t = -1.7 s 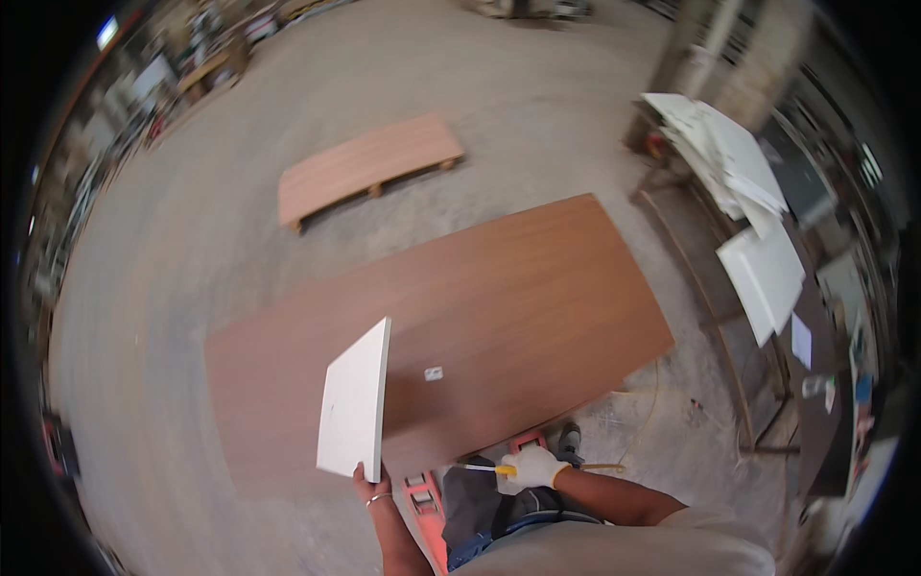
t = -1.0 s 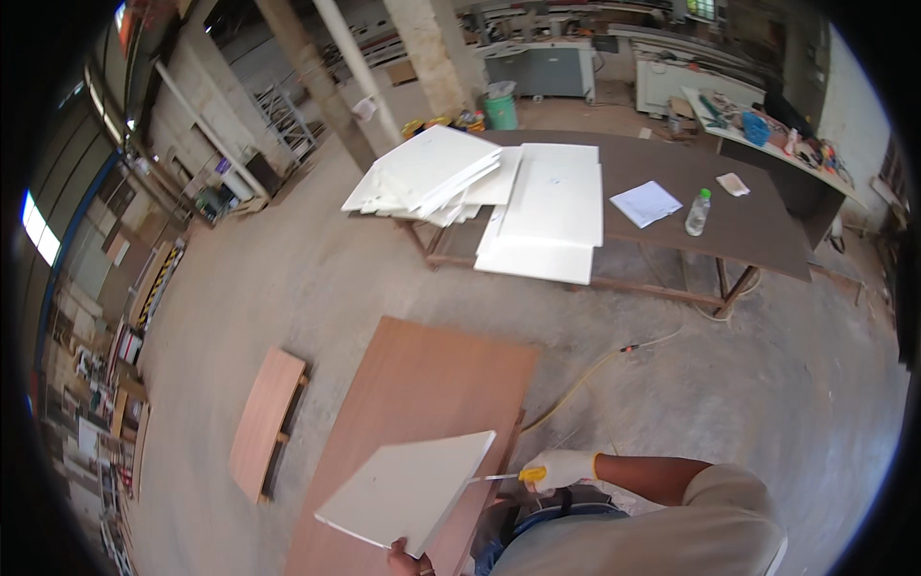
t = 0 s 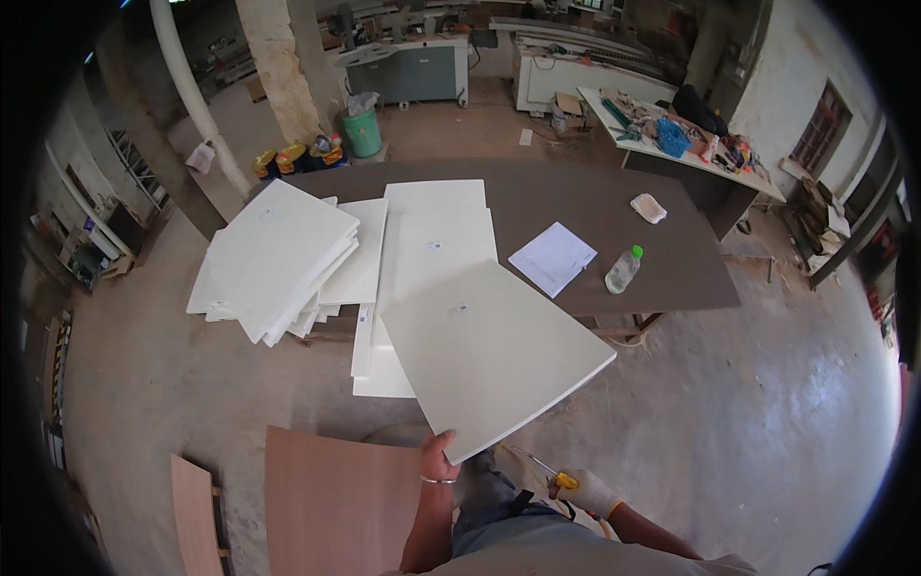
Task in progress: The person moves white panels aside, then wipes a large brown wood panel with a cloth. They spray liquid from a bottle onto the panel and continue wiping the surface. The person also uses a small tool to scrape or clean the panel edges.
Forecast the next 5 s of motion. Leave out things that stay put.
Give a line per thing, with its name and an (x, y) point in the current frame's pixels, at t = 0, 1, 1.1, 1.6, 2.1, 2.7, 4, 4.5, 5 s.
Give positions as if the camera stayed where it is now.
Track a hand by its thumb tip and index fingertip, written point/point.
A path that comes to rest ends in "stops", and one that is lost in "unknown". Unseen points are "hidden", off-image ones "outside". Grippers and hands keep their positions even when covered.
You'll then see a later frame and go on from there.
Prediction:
white rectangular panel: (486, 350) (427, 283) stops
yellow air blow gun with hose: (566, 480) (569, 466) (558, 470) (562, 556) (470, 537) outside outside hidden outside
left hand: (449, 434)/(452, 416) (419, 406)/(426, 402) (446, 442)/(453, 437) outside outside outside unknown
right hand: (556, 494)/(553, 488) (563, 478)/(560, 471) (558, 483)/(557, 477) (571, 564)/(569, 555) (473, 547)/(481, 539) outside outside unknown

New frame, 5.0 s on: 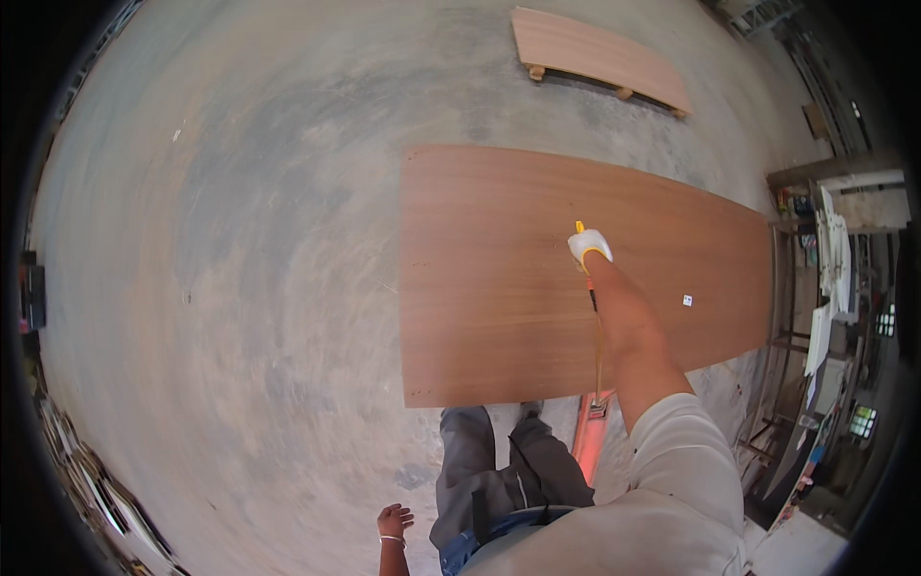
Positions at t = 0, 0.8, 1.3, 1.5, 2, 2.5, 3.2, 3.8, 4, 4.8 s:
yellow air blow gun with hose: (580, 229) (594, 212) (576, 213) (576, 196) (555, 249) (565, 285) (634, 351) (703, 423) (708, 423) (721, 333)
left hand: (396, 507)/(399, 503) (481, 551)/(476, 543) (510, 552)/(506, 547) (530, 559)/(524, 557) (538, 554)/(535, 551) (522, 541)/(518, 537) (480, 522)/(482, 519) (500, 431)/(502, 428) (558, 418)/(557, 416) (616, 468)/(613, 468)
right hand: (574, 241)/(579, 246) (597, 225)/(593, 229) (576, 226)/(576, 228) (571, 208)/(573, 211) (557, 264)/(558, 265) (566, 294)/(566, 300) (634, 360)/(633, 360) (701, 430)/(696, 430) (707, 431)/(702, 430) (723, 339)/(717, 340)

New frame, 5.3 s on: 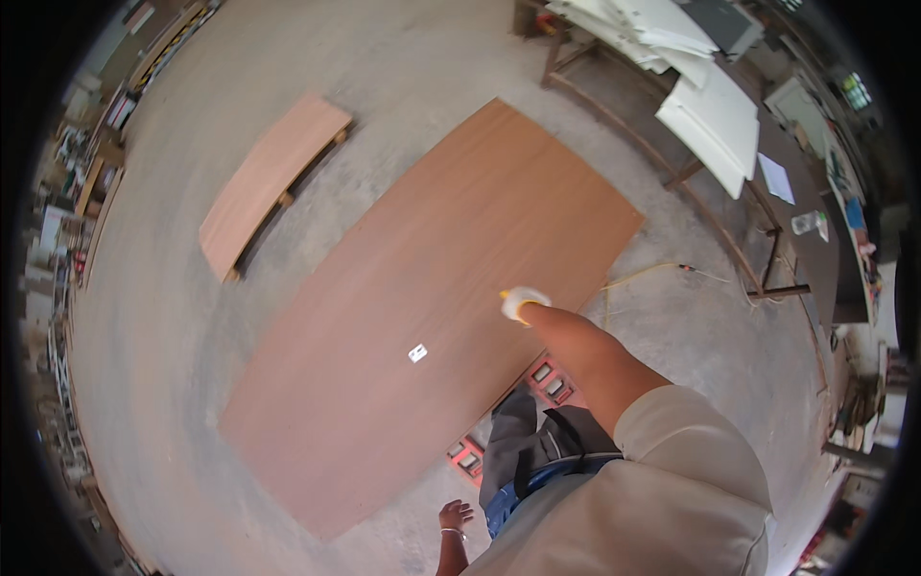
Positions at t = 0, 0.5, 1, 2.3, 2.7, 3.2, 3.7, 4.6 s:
yellow air blow gun with hose: (505, 295) (704, 292) (747, 309) (769, 182) (739, 170) (570, 187) (565, 235) hidden
left hand: (456, 503)/(459, 498) (417, 377)/(418, 376) (545, 370)/(544, 367) (599, 206)/(596, 207) (640, 226)/(636, 242) (488, 247)/(495, 250) (483, 279)/(491, 280) (574, 275)/(564, 277)
right hand: (507, 300)/(512, 304) (657, 304)/(659, 303) (690, 332)/(690, 329) (680, 234)/(672, 233) (648, 213)/(640, 209) (732, 282)/(727, 282) (713, 287)/(707, 287) (741, 324)/(735, 321)

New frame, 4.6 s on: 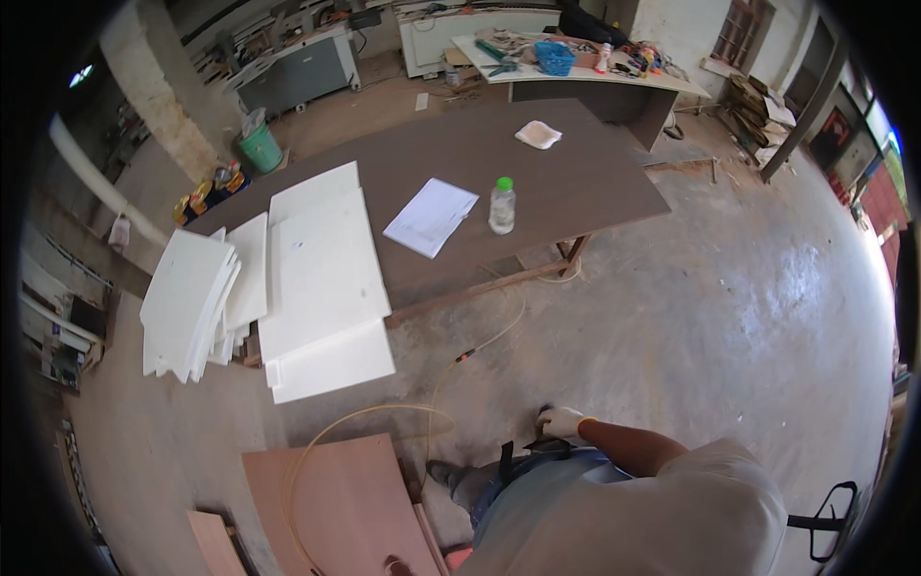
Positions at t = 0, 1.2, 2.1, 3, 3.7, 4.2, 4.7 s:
stained white cloth: (538, 135) (538, 135) (538, 135) (605, 178) (652, 141) (648, 155) (660, 175)
left hand: (391, 548)/(389, 551) (517, 256)/(516, 255) (661, 38)/(661, 20) (733, 75)/(730, 64) (654, 160)/(641, 165) (648, 169)/(638, 174) (662, 191)/(656, 198)
right hand: (542, 430)/(537, 425) (623, 288)/(618, 290) (600, 190)/(593, 191) (595, 180)/(583, 183) (657, 150)/(650, 156) (604, 80)/(600, 77) (596, 81)/(592, 82)

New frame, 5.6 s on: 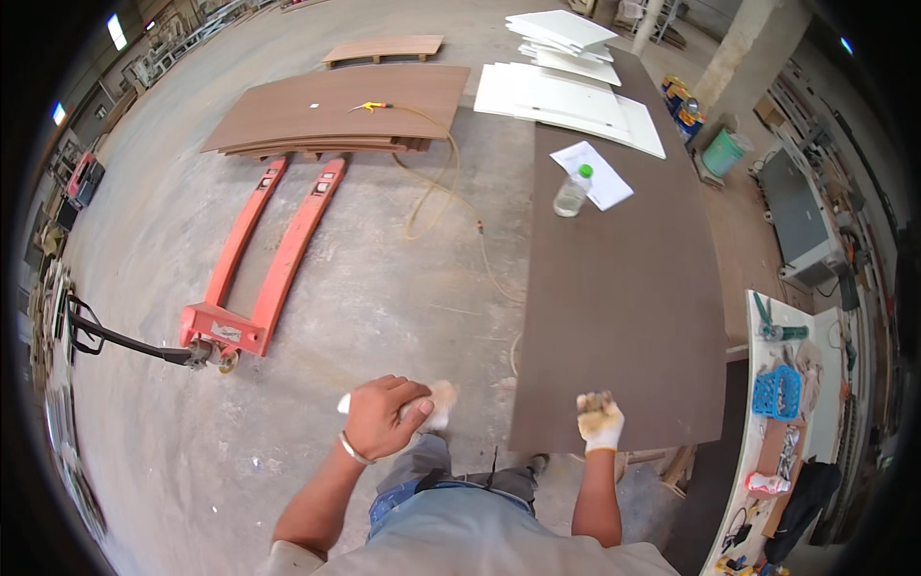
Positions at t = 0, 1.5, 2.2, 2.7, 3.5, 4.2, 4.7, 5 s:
stained white cloth: (429, 403) (535, 90) outside outside outside outside outside outside
clear plastic bottle with green cap: (573, 192) (561, 189) (422, 113) (333, 96) (392, 56) outside (433, 26) (410, 25)
small metal scraper blade: hidden (579, 207) (472, 103) (388, 24) (471, 20) (497, 3) (481, 5) (438, 5)
left hand: (424, 404)/(425, 385) (577, 210)/(583, 196) (422, 122)/(417, 115) (331, 102)/(327, 99) (390, 59)/(385, 56) outside (433, 31)/(427, 32) (417, 30)/(410, 32)
right hand: (606, 401)/(611, 396) (577, 206)/(582, 210) (474, 102)/(469, 101) (390, 23)/(387, 25) (473, 19)/(470, 19) (497, 2)/(496, 3) (481, 5)/(480, 5) (440, 4)/(437, 6)

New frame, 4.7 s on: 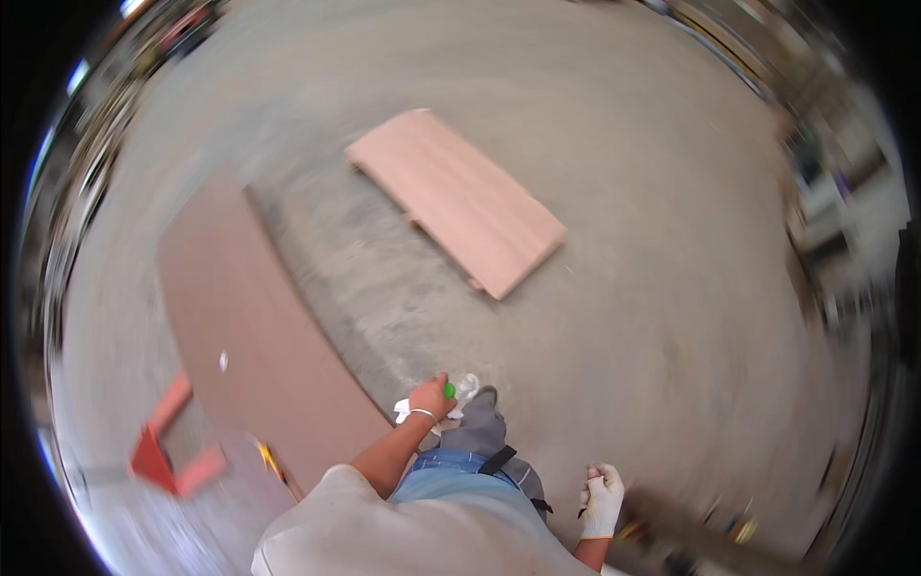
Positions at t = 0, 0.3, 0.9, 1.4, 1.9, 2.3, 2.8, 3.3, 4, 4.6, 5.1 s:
stained white cloth: (413, 410) (400, 408) (445, 412) (415, 391) (417, 390) (476, 390) (498, 390) (494, 410) (497, 447) (459, 451) (457, 449)
clear plastic bottle with green cap: (460, 389) (399, 356) (421, 376) (393, 365) (390, 370) (392, 377) stops
small metal scraper blade: (593, 471) (532, 312) (511, 337) (508, 350) (499, 362) (476, 361) (454, 388) (471, 407) (475, 392) (427, 414) (416, 415)
left hand: (451, 402)/(444, 383) (415, 376)/(400, 365) (441, 388)/(427, 388) (413, 368)/(402, 366) (407, 369)/(394, 370) (460, 395)/(466, 398) (486, 402)/(482, 403) (472, 410)/(473, 408) (486, 457)/(488, 460) (460, 448)/(442, 457) (459, 447)/(441, 462)
right hand: (590, 479)/(591, 469) (537, 315)/(525, 311) (509, 333)/(507, 337) (507, 347)/(504, 352) (501, 358)/(497, 364) (478, 359)/(473, 362) (454, 386)/(454, 389) (468, 408)/(467, 406) (463, 392)/(462, 392) (433, 415)/(433, 412) (420, 415)/(417, 413)

